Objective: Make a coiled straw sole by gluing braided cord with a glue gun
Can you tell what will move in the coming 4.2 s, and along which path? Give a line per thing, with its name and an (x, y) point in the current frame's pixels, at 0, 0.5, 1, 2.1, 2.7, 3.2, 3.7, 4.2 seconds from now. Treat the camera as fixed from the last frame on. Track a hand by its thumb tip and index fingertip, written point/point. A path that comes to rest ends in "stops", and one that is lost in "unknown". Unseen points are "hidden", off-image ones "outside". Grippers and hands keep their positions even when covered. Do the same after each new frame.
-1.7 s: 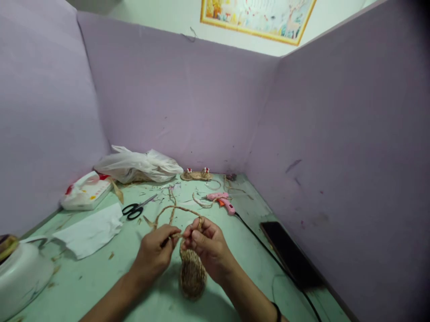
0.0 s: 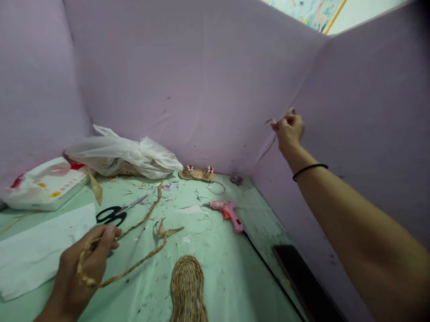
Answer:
braided straw cord: hidden hidden (158, 240) (199, 316) outside outside outside outside

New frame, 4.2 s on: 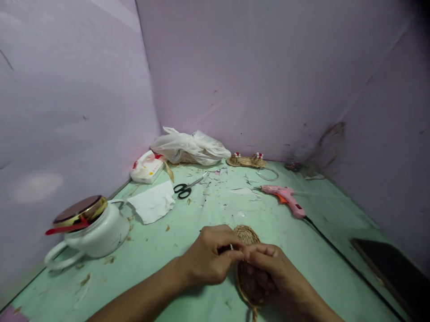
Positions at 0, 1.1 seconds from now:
braided straw cord: (254, 312) outside
left hand: (245, 255)/(251, 250) (233, 263)/(234, 271)
right hand: (243, 254)/(250, 268) (244, 261)/(242, 274)

